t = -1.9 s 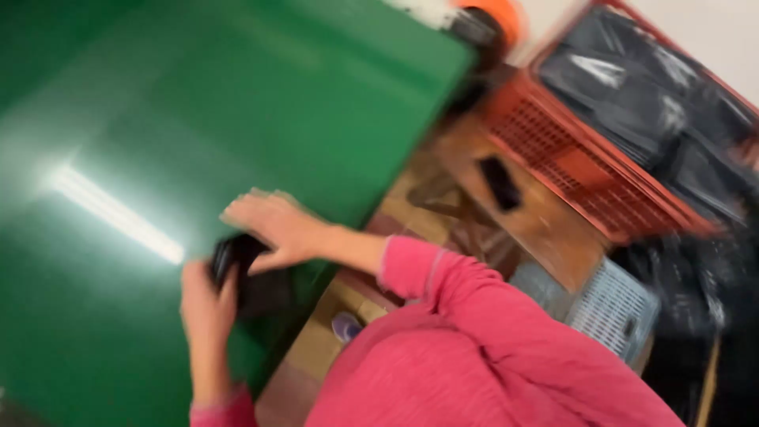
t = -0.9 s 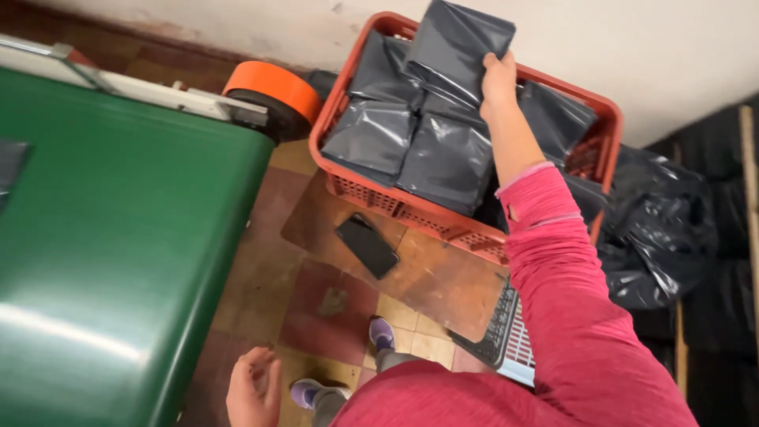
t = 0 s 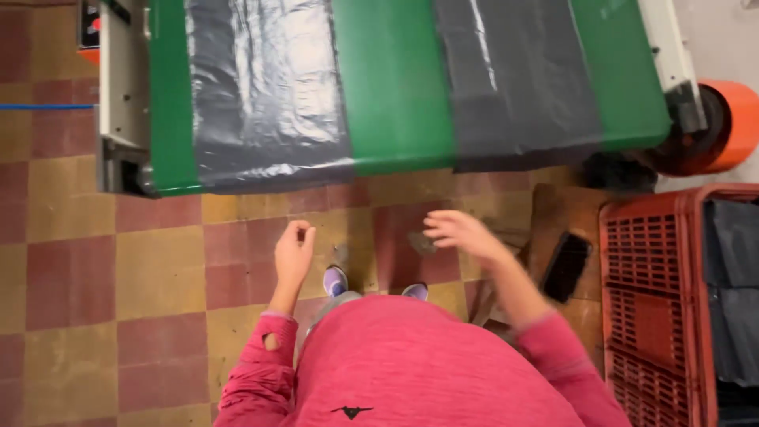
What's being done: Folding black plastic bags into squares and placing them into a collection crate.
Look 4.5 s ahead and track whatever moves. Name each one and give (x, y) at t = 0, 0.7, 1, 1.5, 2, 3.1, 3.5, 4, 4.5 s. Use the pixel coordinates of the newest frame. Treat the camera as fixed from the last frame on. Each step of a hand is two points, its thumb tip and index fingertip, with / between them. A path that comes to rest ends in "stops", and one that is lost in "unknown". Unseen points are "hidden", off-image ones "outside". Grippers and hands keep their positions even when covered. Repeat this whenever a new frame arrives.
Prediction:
black plastic bag: (268, 83) (268, 98) (253, 58) (277, 46) (263, 28) (251, 36) (244, 44) (268, 88) (325, 89)
left hand: (314, 229)/(310, 227) (222, 145)/(239, 157) (167, 90)/(219, 125) (209, 91)/(194, 87) (218, 16)/(214, 17) (158, 9)/(215, 30) (203, 93)/(197, 63) (254, 145)/(246, 144) (295, 67)/(295, 80)
right hand: (450, 221)/(441, 213) (351, 194)/(347, 194) (317, 44)/(286, 56) outside outside (303, 52)/(299, 44) (298, 85)/(295, 82) (266, 146)/(251, 123) (339, 127)/(337, 111)

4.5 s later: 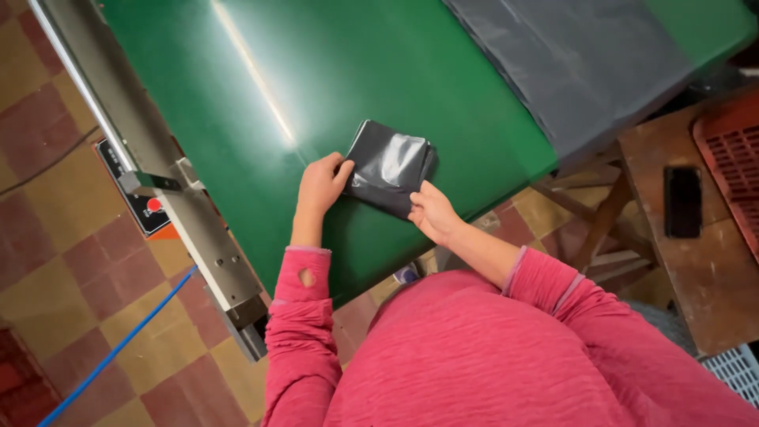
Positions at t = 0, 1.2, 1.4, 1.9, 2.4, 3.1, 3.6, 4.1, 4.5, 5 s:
black plastic bag: (389, 168) (383, 173) (383, 173) (383, 173) (383, 173) (383, 173) (383, 173) (395, 183) (427, 211) (679, 234)
black plastic bag: (569, 53) (529, 52) (511, 50) (502, 60) (519, 71) (523, 102) (581, 82) (402, 162) (430, 199) (636, 216)
left hand: (344, 159)/(344, 168) (517, 35)/(513, 32) (464, 6)/(453, 8) (485, 28)/(481, 33) (493, 77)/(463, 65) (509, 56)/(507, 88) (554, 67)/(539, 65) (375, 154)/(352, 151) (417, 185)/(401, 174) (566, 227)/(571, 200)
right hand: (411, 193)/(400, 178) (653, 0)/outside outside outside (595, 64)/(587, 51) (564, 108)/(556, 105) (579, 91)/(580, 79) (410, 181)/(415, 162) (441, 205)/(466, 153) (727, 240)/(733, 229)

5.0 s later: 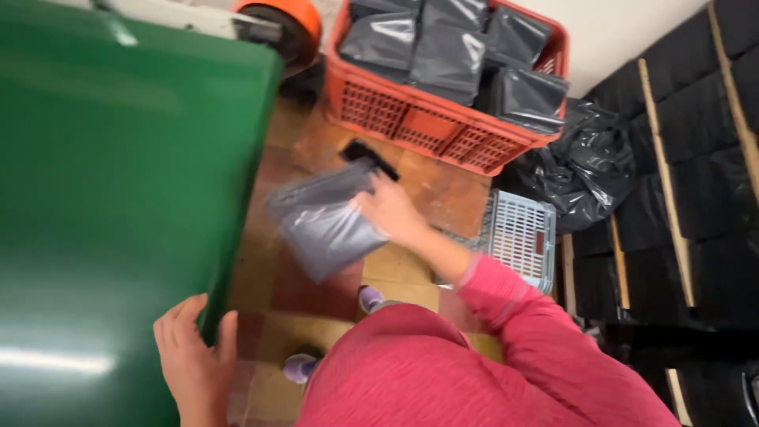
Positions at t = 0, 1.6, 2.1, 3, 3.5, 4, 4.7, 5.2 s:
left hand: (233, 313)/(202, 300) outside outside outside outside outside outside outside
right hand: (356, 202)/(357, 188) (471, 101)/(470, 93) (244, 317)/(239, 309) (213, 370)/(205, 359) (224, 370)/(203, 363) (191, 378)/(183, 363) outside/(6, 348) outside

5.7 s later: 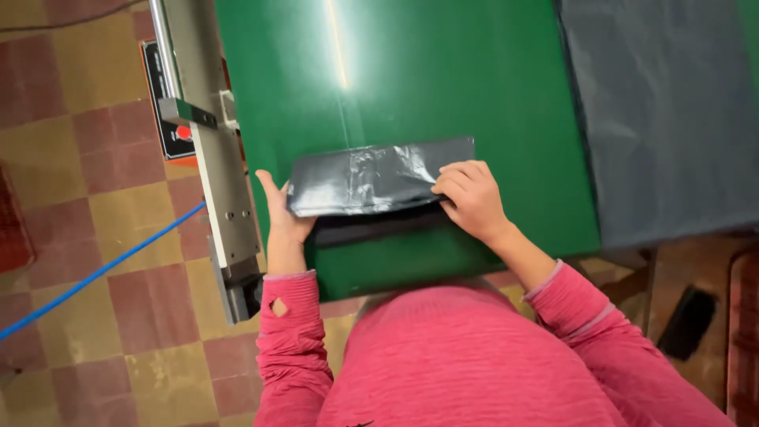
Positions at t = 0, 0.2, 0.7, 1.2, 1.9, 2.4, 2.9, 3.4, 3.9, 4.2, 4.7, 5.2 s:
black plastic bag: (379, 184) (381, 199) (398, 206) (431, 194) (424, 193) (424, 193) (424, 193) (424, 193) (424, 193) (425, 205) (494, 275) (553, 228)
black plastic bag: (664, 119) (664, 119) (664, 119) (664, 119) (629, 128) (641, 113) (598, 113) (619, 126) (638, 132) (630, 139) (689, 199) outside
left hand: (258, 169)/(316, 154) (304, 214)/(297, 186) (354, 247)/(347, 244) (393, 169)/(387, 180) (617, 261)/(644, 252) (635, 69)/(618, 78) (579, 45)/(558, 54) (545, 52)/(573, 74) (485, 148)/(474, 123) (396, 194)/(377, 168) (466, 257)/(475, 241) (505, 209)/(518, 187)
right hand: (442, 193)/(439, 186) (443, 215)/(440, 208) (408, 255)/(394, 230) (452, 212)/(443, 205) (608, 264)/(597, 254) (755, 122)/outside (663, 37)/(680, 7) (729, 87)/(739, 78) (627, 175)/(631, 138) (605, 163)/(604, 150) outside outside

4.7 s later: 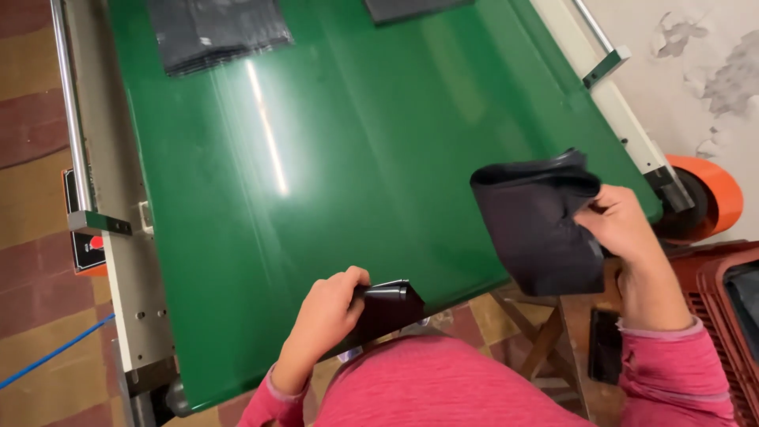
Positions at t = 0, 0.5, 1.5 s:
black plastic bag: (385, 308) (406, 251) (362, 146)
black plastic bag: (540, 223) (555, 136) (437, 202)
left hand: (358, 297)/(363, 280) (368, 243)/(372, 224) (387, 222)/(374, 226)
right hand: (572, 215)/(568, 209) (595, 134)/(591, 129) (436, 256)/(422, 248)

